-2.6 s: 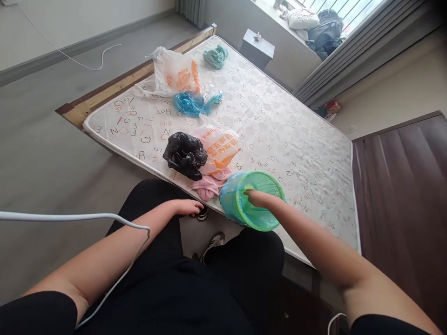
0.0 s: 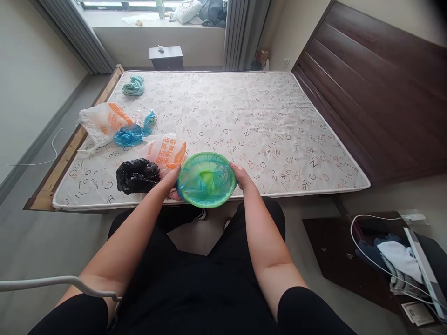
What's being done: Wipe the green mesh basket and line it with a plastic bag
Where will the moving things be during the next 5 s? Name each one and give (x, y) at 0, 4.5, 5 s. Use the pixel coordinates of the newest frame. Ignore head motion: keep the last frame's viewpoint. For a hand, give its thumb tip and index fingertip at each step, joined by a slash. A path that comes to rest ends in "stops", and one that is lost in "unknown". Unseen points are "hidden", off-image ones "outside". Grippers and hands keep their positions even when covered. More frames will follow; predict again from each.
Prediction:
thin blue plastic liner bag: (207, 183) (200, 170) (204, 174)
left hand: (181, 164)/(181, 166) (211, 193)/(207, 196) (133, 224)/(138, 222)

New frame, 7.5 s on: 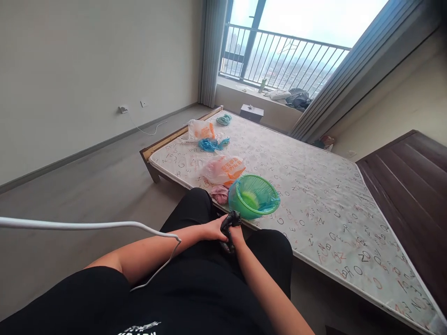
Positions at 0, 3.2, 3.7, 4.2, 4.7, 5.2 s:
black plastic bag: (230, 226) hidden hidden hidden hidden (239, 198)
left hand: (230, 242)/(236, 219) (218, 205)/(225, 204) (217, 206)/(225, 205) (216, 204)/(224, 205) (213, 199)/(228, 208) (215, 199)/(224, 206)
right hand: (226, 221)/(226, 217) (212, 211)/(209, 198) (203, 213)/(200, 200) (199, 218)/(193, 207) (215, 206)/(216, 211) (259, 188)/(257, 189)

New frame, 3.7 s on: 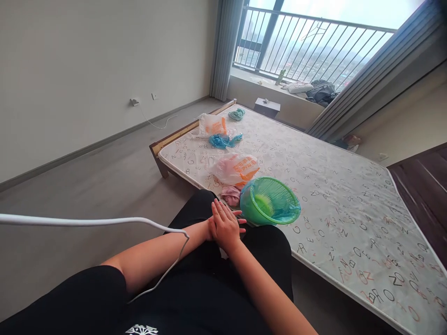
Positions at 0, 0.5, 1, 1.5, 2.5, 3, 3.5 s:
left hand: (229, 211)/(237, 209) (227, 208)/(236, 210) (225, 202)/(241, 214) (226, 203)/(235, 210) (234, 203)/(233, 204) stops
right hand: (213, 218)/(211, 204) (208, 223)/(203, 211) (227, 212)/(227, 216) (277, 194)/(275, 194) (253, 214)/(251, 208) (261, 215)/(263, 207) (262, 218)/(263, 214)

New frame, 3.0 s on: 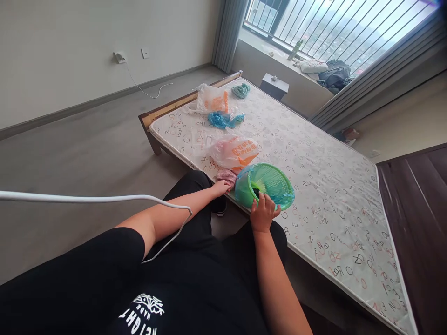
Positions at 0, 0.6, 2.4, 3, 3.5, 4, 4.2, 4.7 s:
green mesh basket: (264, 187) (264, 191) (258, 195) (261, 196) (260, 195) (265, 194) stops
thin blue plastic liner bag: (265, 190) (268, 193) (242, 196) (245, 199) (244, 198) (252, 194) (253, 193) (253, 188)
left hand: (231, 188)/(230, 188) (230, 187)/(229, 188) (231, 193)/(230, 189) (231, 209)/(232, 206) (232, 208)/(236, 201) (240, 214)/(239, 212) (242, 217)/(244, 216) (245, 213)/(241, 216)
right hand: (255, 200)/(259, 193) (257, 204)/(257, 200) (253, 209)/(254, 204) (254, 208)/(254, 204) (255, 207)/(254, 202) (260, 200)/(259, 195) (261, 197)/(260, 193) (256, 194)/(256, 191)

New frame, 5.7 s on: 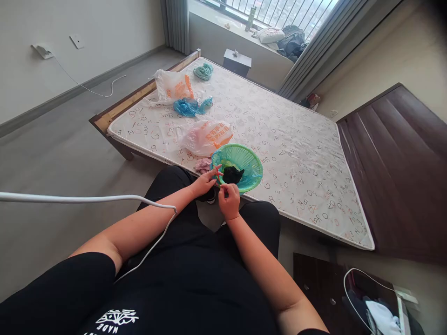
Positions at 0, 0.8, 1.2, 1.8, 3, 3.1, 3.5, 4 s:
thin blue plastic liner bag: (237, 172) (231, 167) (230, 166) (232, 166) (228, 170) stops
left hand: (218, 181)/(222, 164) (217, 176)/(216, 159) (218, 178)/(217, 160) (218, 177)/(217, 159) (206, 164)/(209, 155) unknown
right hand: (221, 189)/(219, 187) (229, 184)/(232, 184) (229, 185)/(232, 183) (237, 183)/(242, 186) (250, 182)/(250, 183) (249, 181)/(250, 183) (253, 180)/(255, 182) (254, 178)/(256, 179)

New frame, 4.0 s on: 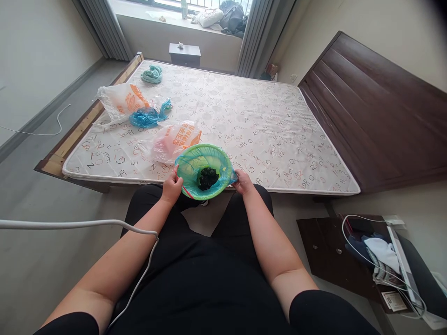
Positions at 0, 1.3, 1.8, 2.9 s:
green mesh basket: (205, 171) (204, 182) (206, 185) (207, 189)
thin blue plastic liner bag: (204, 173) (204, 181) (206, 184) (207, 187)
left hand: (180, 178)/(178, 166) (179, 180)/(184, 170) (183, 182)/(188, 173) (184, 184)/(191, 177)
right hand: (232, 170)/(234, 171) (227, 172)/(229, 170) (232, 165)/(230, 162) (224, 155)/(225, 162)

